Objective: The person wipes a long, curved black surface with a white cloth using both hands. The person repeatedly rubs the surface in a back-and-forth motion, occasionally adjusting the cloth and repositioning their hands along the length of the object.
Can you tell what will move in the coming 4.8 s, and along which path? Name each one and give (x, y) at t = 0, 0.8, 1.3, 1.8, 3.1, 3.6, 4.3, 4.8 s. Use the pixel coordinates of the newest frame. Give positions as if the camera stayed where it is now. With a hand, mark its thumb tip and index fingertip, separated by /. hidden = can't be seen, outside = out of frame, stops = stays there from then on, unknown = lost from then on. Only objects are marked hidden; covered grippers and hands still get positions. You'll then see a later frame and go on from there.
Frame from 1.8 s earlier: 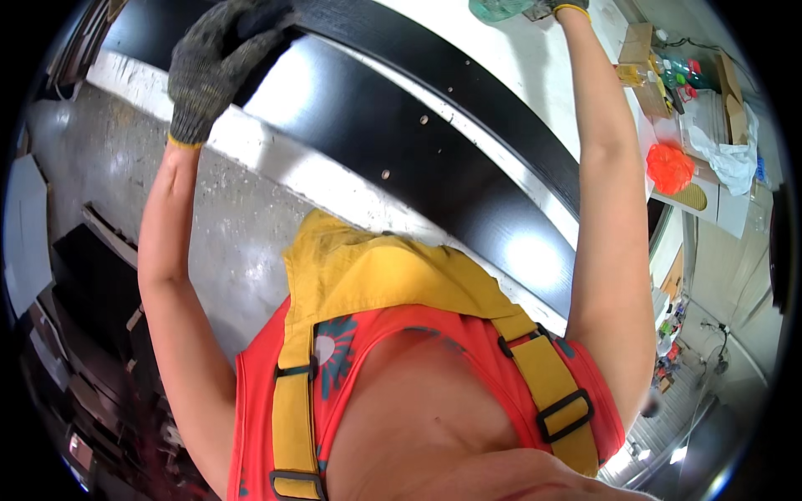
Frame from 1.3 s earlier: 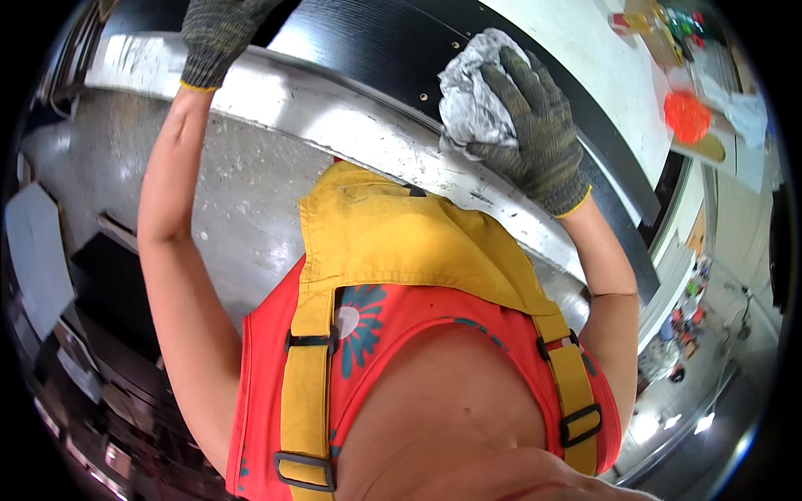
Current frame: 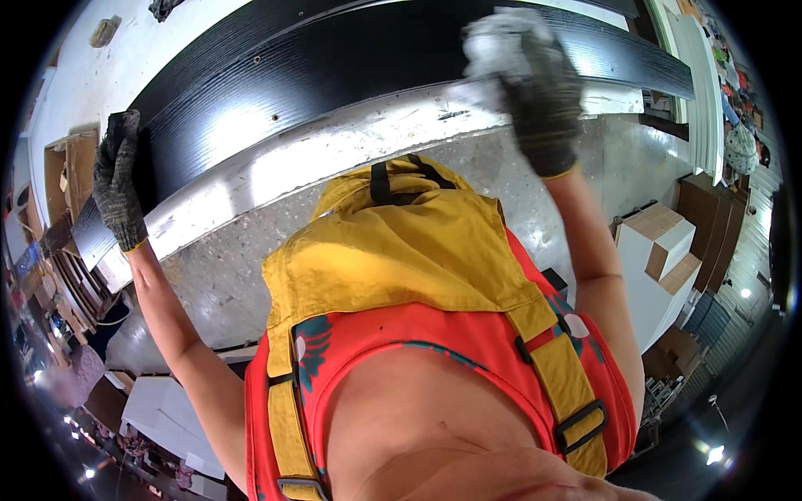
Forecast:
crumpled white cloth: (499, 53) (499, 71) (452, 77) (478, 75) (370, 53) (153, 187) (151, 194) (150, 198)
left hand: (121, 144)/(122, 117) (120, 149)/(120, 124) (118, 147)/(115, 123) (119, 148)/(118, 122) (77, 253)/(84, 254) (81, 254)/(82, 235) (106, 234)/(100, 233) (84, 236)/(78, 226)
right hand: (493, 71)/(509, 38) (514, 90)/(511, 59) (468, 92)/(454, 67) (492, 94)/(480, 62) (410, 74)/(354, 48) (177, 185)/(137, 191) (71, 217)/(69, 201) (175, 196)/(140, 207)

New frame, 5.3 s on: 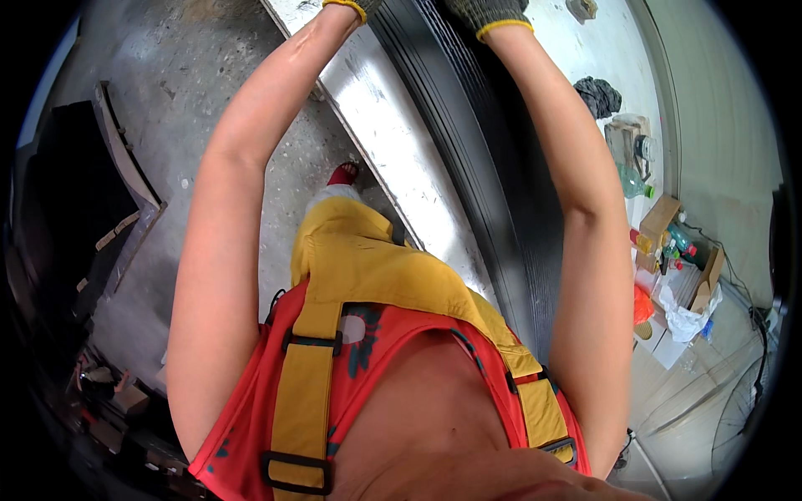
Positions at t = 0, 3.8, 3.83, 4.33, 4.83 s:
crumpled white cloth: hidden (565, 341) (560, 343) (498, 218) (540, 274)
right hand: outside (564, 348)/(584, 341) (554, 350)/(574, 340) (499, 239)/(511, 213) (531, 312)/(561, 273)

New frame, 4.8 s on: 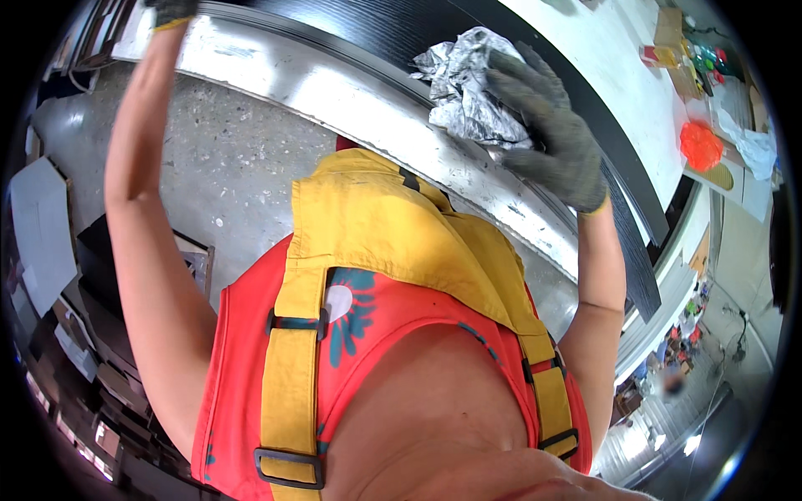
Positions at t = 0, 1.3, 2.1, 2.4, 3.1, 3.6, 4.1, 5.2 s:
crumpled white cloth: (474, 88) hidden outside outside (530, 121) (575, 221) (575, 217) (607, 278)
small black rag: hidden hidden hidden hidden hidden hidden (529, 45) (532, 27)
right hand: (503, 147)/(504, 72) (612, 114)/(605, 101) (613, 114)/(612, 95) (631, 115)/(620, 95) (542, 109)/(572, 81) (585, 208)/(599, 199) (576, 212)/(595, 203) (627, 256)/(633, 259)

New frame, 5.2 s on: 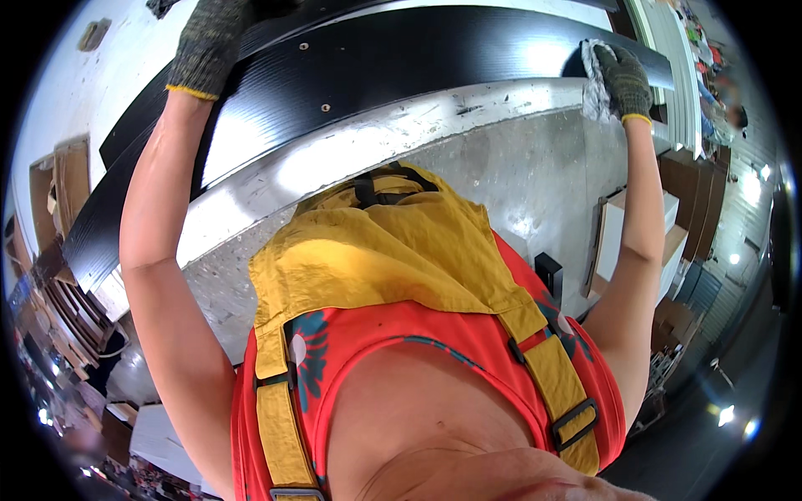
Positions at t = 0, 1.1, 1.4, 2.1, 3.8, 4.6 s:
crumpled white cloth: (597, 80) (359, 24) (410, 28) (641, 65) (619, 55) (625, 64)
small black rag: (269, 8) outside outside (149, 57) (173, 36) (181, 31)
left hand: outside outside outside (152, 40)/(154, 40) (174, 28)/(176, 29) (173, 28)/(173, 21)
right hand: (591, 47)/(599, 42) (378, 47)/(372, 19) (397, 56)/(399, 18) (648, 50)/(649, 52) (618, 47)/(618, 40) (629, 55)/(632, 54)

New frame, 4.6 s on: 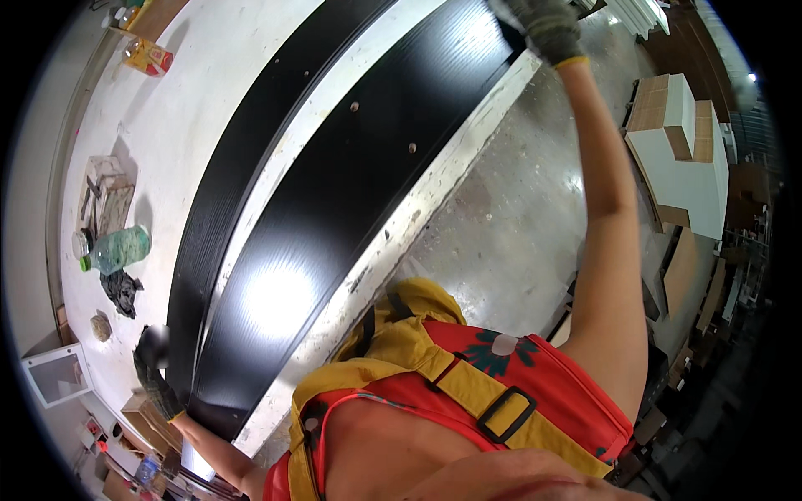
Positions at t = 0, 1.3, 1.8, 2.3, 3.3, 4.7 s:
crumpled white cloth: (511, 15) (216, 396) (231, 377) (348, 211) (340, 299) (210, 376)
small black rag: (154, 342) (146, 362) (155, 368) (149, 357) (151, 345) (170, 368)
left hand: (149, 350)/(144, 336) (142, 374)/(136, 354) (135, 362)/(134, 342) (141, 370)/(139, 348) (145, 362)/(144, 342) (192, 375)/(170, 365)
right hand: (504, 2)/outside (221, 395)/(198, 378) (220, 366)/(206, 356) (315, 176)/(318, 151) (330, 285)/(302, 273) (166, 337)/(144, 312)

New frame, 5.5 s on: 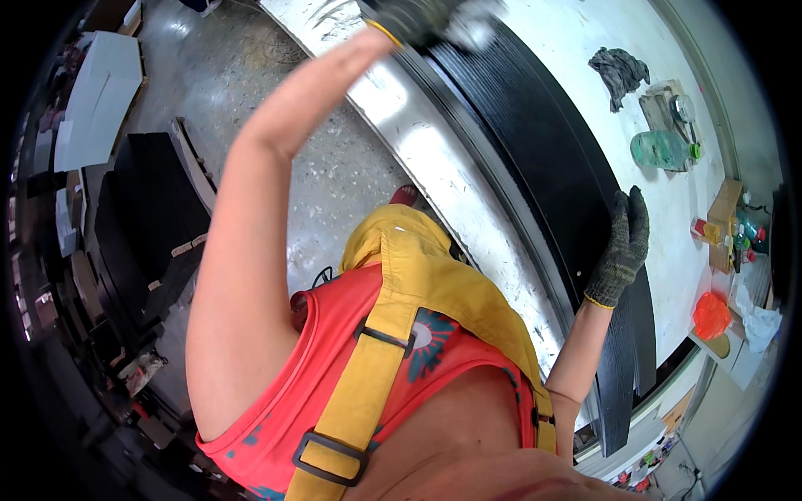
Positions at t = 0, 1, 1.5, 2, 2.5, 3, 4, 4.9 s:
crumpled white cloth: (474, 23) (528, 118) (439, 16) (445, 35) (547, 152) (525, 120) (531, 132) (502, 140)
small black rag: hidden (552, 64) (557, 70) (563, 77) (568, 84) (574, 49) hidden (328, 3)
left hand: (487, 8)/(490, 5) (531, 61)/(554, 75) outside outside (566, 105)/(572, 86) (534, 128)/(545, 67) (539, 138)/(553, 100) (533, 125)/(550, 88)
right hand: (621, 204)/(630, 190) (616, 201)/(630, 188) (621, 212)/(628, 197) (616, 197)/(630, 188) (613, 173)/(625, 148) (582, 62)/(578, 48) outside outside

